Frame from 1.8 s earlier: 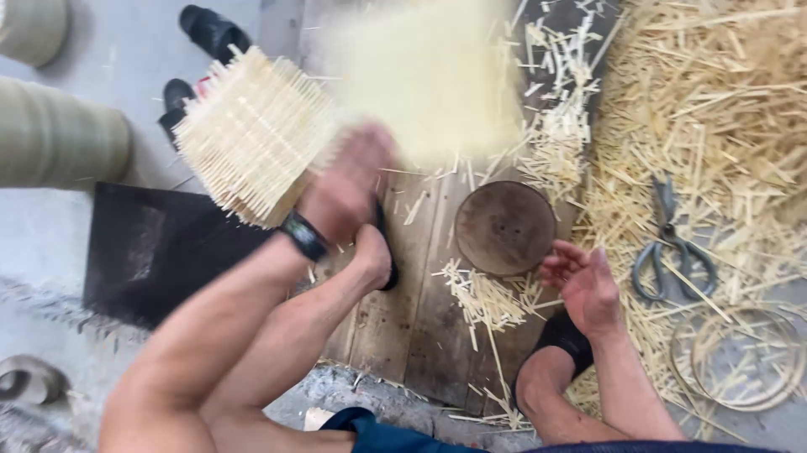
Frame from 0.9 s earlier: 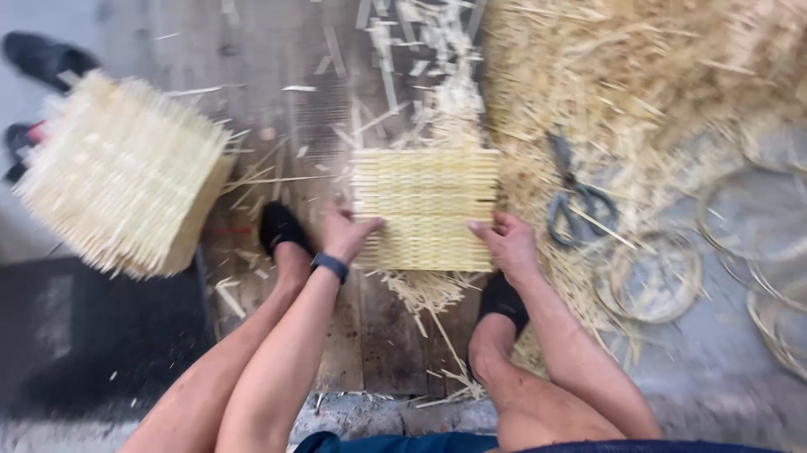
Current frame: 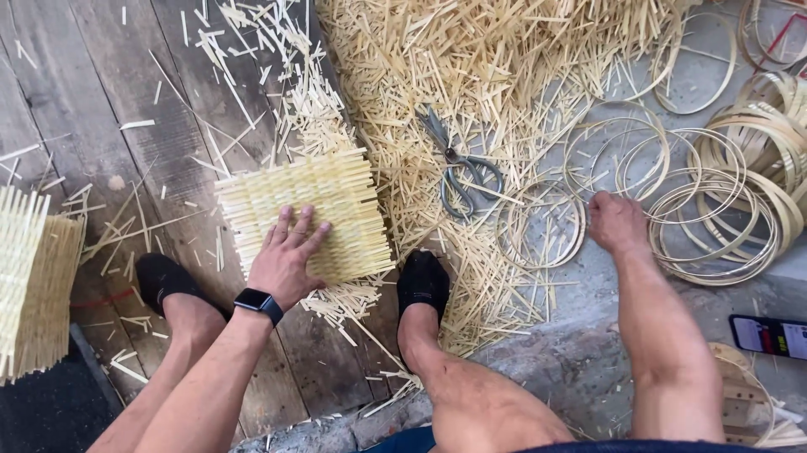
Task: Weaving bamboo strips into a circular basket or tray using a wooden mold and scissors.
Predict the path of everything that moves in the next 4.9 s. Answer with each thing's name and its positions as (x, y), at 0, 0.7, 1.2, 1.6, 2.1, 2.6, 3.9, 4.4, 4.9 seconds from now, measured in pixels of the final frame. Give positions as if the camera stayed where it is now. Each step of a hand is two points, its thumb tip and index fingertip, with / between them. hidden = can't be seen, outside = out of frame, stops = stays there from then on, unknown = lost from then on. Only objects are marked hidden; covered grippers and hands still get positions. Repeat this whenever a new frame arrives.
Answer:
woven bamboo mat: (305, 220) (307, 219) (310, 228) (301, 247) stops
bamboo hoop: (615, 154) (621, 184) (555, 216) (312, 413) (233, 430) (238, 317) (226, 267) stops
left hand: (325, 288)/(328, 222) (323, 284)/(330, 219) (345, 243)/(328, 195) (287, 224)/(326, 242) (226, 211)/(284, 268) (219, 218)/(245, 241) (215, 231)/(238, 237) (212, 234)/(241, 236) (224, 234)/(252, 235)
right hand: (595, 211)/(596, 213) (591, 220)/(591, 215) (543, 194)/(540, 177) (336, 229)/(331, 209) (293, 264)/(266, 261) (347, 170)/(360, 204) (344, 210)/(344, 200) (356, 199)/(358, 195) (339, 195)/(346, 194)

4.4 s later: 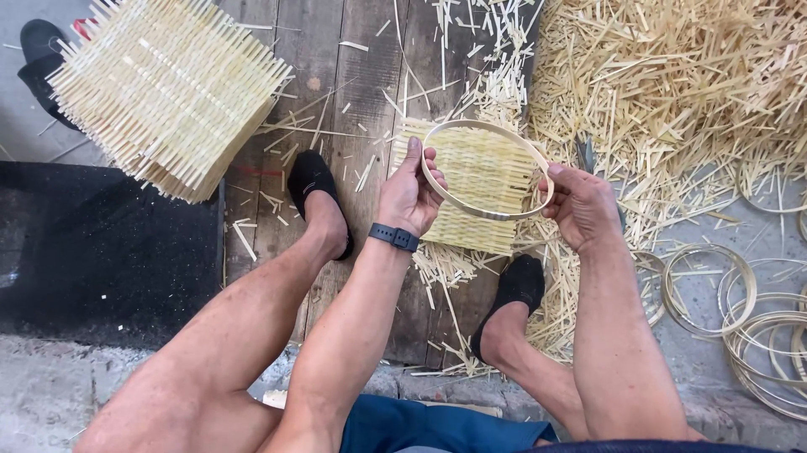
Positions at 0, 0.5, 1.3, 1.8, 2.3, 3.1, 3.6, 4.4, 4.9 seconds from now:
woven bamboo mat: (464, 185) (464, 185) (464, 185) (464, 185) (464, 185) (464, 185) (469, 184) (461, 183) (449, 197)
bamboo hoop: (487, 170) (488, 168) (468, 187) (463, 191) (463, 194) (467, 201) (462, 192) (455, 196) (446, 206)
left hand: (411, 140)/(430, 154) (409, 146)/(429, 159) (415, 177)/(411, 174) (413, 184)/(411, 176) (415, 187)/(412, 176) (420, 189)/(414, 178) (464, 144)/(467, 141) (460, 143)/(452, 142) (405, 168)/(401, 183)
right hand: (552, 169)/(547, 168) (563, 157)/(559, 160) (516, 196)/(521, 182) (511, 201)/(517, 191) (512, 199)/(518, 191) (511, 203)/(524, 194) (439, 239)/(439, 256) (482, 143)/(474, 150) (421, 151)/(435, 155)

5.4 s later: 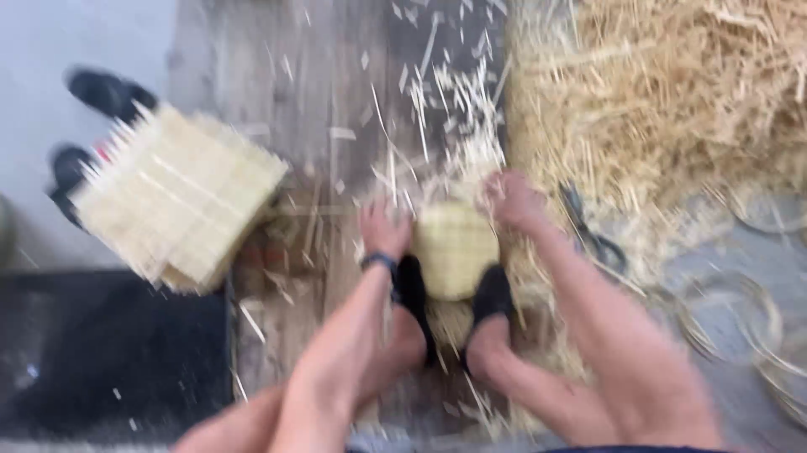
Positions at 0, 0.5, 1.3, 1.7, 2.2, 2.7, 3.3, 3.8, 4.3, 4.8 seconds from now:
woven bamboo mat: (455, 245) (477, 209) (476, 233) (470, 235) (468, 242) (457, 240) (454, 237) (462, 243) (460, 237) (455, 230)
round wooden mold: hidden (455, 208) (462, 223) (465, 229) (465, 238) (460, 237) (458, 233) (467, 243) (464, 236) (458, 233)
bamboo hoop: (455, 249) (463, 212) (462, 228) (465, 234) (465, 241) (459, 239) (457, 235) (466, 244) (463, 237) (458, 233)
large metal scissors: (588, 235) (572, 220) (565, 247) (516, 241) (516, 233) (515, 236) (516, 234) (511, 233) stops
left hand: (416, 212)/(395, 194) (447, 235)/(454, 230) (467, 260)/(476, 206) (482, 254)/(465, 204) (470, 269)/(479, 215) (473, 262)/(465, 204) (482, 256)/(450, 202) (469, 272)/(474, 209) (475, 265)/(472, 209) (465, 271)/(476, 212)
right hand: (484, 189)/(493, 178) (579, 258)/(587, 248) (553, 263)/(560, 257) (520, 261)/(543, 245) (534, 244)/(547, 235) (530, 247)/(542, 243) (531, 246)/(547, 244) (525, 248)/(546, 231) (521, 247)/(541, 225) (534, 249)/(542, 242)

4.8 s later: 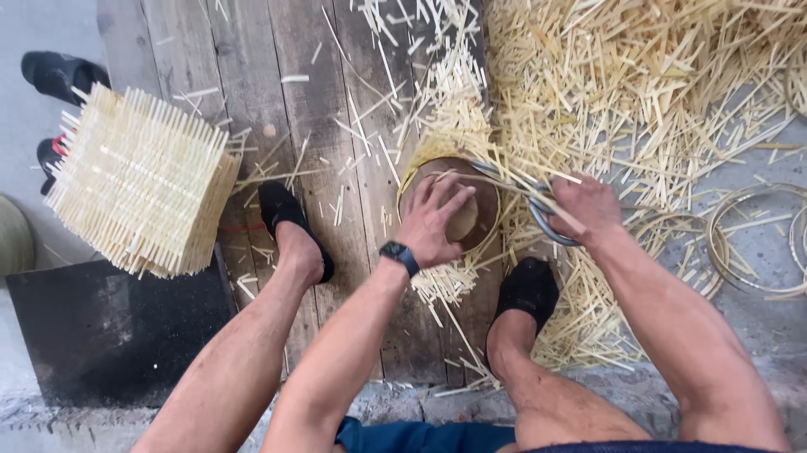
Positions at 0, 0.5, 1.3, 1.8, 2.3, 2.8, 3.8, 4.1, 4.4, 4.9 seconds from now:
woven bamboo mat: (449, 204) (453, 203) (458, 211) (456, 212) (462, 224) (466, 229) (477, 193) (471, 184) (480, 194) (439, 218)
round wooden mold: (450, 208) (453, 206) (458, 212) (455, 214) (461, 227) (465, 229) (472, 191) (487, 199) (495, 211) (545, 245)
bamboo hoop: (450, 208) (453, 206) (458, 211) (456, 212) (462, 224) (466, 229) (477, 193) (475, 189) (483, 200) (439, 218)
large metal scissors: (530, 191) (533, 190) (530, 190) (533, 193) (635, 170) stops
left hand: (462, 248)/(468, 182) (475, 237)/(448, 175) (466, 245)/(482, 197) (446, 249)/(484, 209) (474, 178)/(466, 172) (452, 170)/(438, 159) (440, 219)/(442, 214) (439, 214)/(436, 192) (470, 200)/(469, 180) (393, 214)/(395, 218)
right hand: (554, 209)/(566, 198) (563, 199)/(568, 200) (557, 203)/(571, 195) (558, 214)/(571, 204) (507, 220)/(516, 215) (504, 227)/(525, 221) (509, 226)/(508, 230) (506, 213)/(549, 178) (465, 232)/(516, 186) (556, 269)/(557, 217)

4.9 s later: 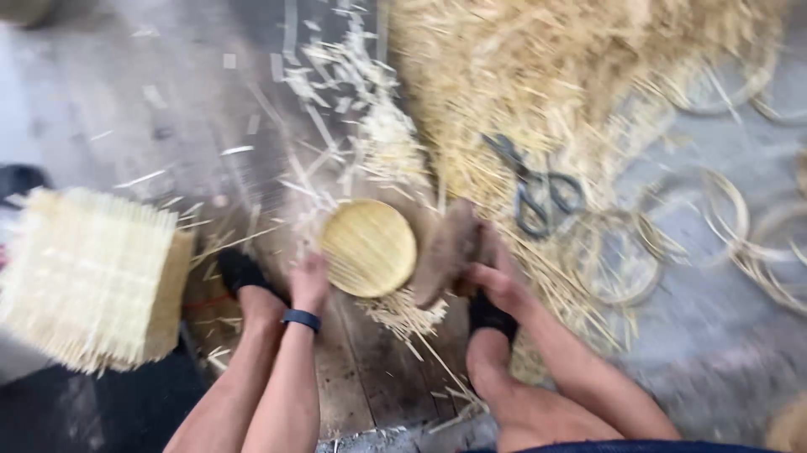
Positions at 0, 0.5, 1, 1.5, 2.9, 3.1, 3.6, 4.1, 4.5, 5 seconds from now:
woven bamboo mat: (367, 248) (165, 22) hidden hidden hidden hidden hidden hidden hidden hidden
woven bamboo mat: (86, 277) (86, 277) (85, 280) (185, 156) (365, 234) stops
round wooden mold: (448, 254) (434, 260) (379, 242) (372, 230) hidden hidden hidden hidden hidden hidden
bamboo hoop: (367, 248) (165, 22) hidden hidden hidden hidden hidden hidden hidden hidden
bamboo hoop: (694, 216) (694, 216) (694, 216) (694, 216) (696, 184) (714, 158) (503, 192) (411, 238) (458, 277) (417, 225)
left hand: (323, 253)/(327, 257) (341, 210)/(339, 199) (215, 242)/(172, 219) (219, 235)/(206, 203) (282, 226)/(250, 218) (302, 220)/(276, 209) (411, 204)/(433, 193) (362, 201)/(355, 239) (347, 186)/(370, 245) (304, 205)/(325, 213)
right hand: (469, 272)/(461, 224) (467, 260)/(455, 224) (428, 247)/(424, 249) (446, 207)/(431, 209) (600, 238)/(603, 234) (714, 180)/(705, 186) (563, 186)/(549, 188) (408, 246)/(411, 233) (385, 230)/(375, 226) (450, 167)/(430, 183)

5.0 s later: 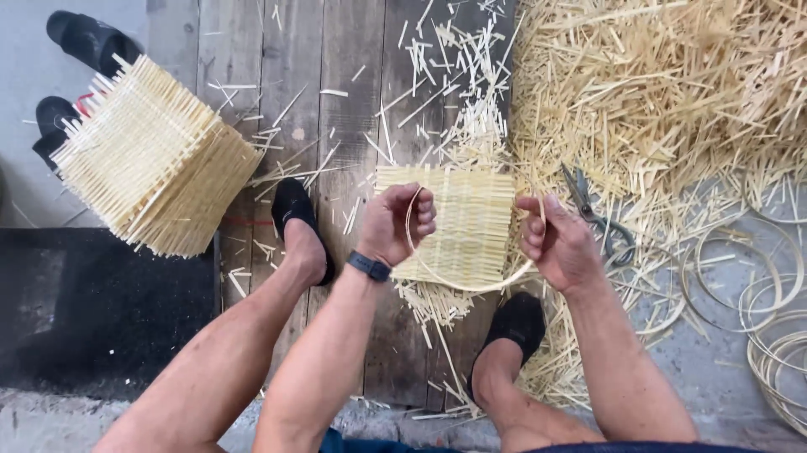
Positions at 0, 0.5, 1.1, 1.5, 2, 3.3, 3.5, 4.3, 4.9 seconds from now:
woven bamboo mat: (448, 226) (448, 226) (448, 226) (448, 226) (448, 226) (444, 228) (443, 223) (431, 230) (421, 228)
bamboo hoop: (475, 235) (444, 240) (418, 231) (428, 234) (431, 228) (432, 233) (433, 228) (429, 232) (418, 226)
left hand: (408, 175)/(423, 190) (403, 167)/(407, 191) (382, 209)/(379, 202) (386, 216)/(383, 207) (389, 221)/(381, 212) (432, 179)/(434, 172) (433, 181)/(436, 173) (427, 179)/(428, 181) (384, 205)/(381, 211)
right hand: (552, 195)/(523, 201) (530, 184)/(510, 197) (481, 220)/(488, 213) (480, 225)/(486, 218) (483, 226)/(493, 221) (424, 275)/(422, 292) (417, 271)/(419, 281) (447, 187)/(449, 191) (389, 188)/(417, 184)

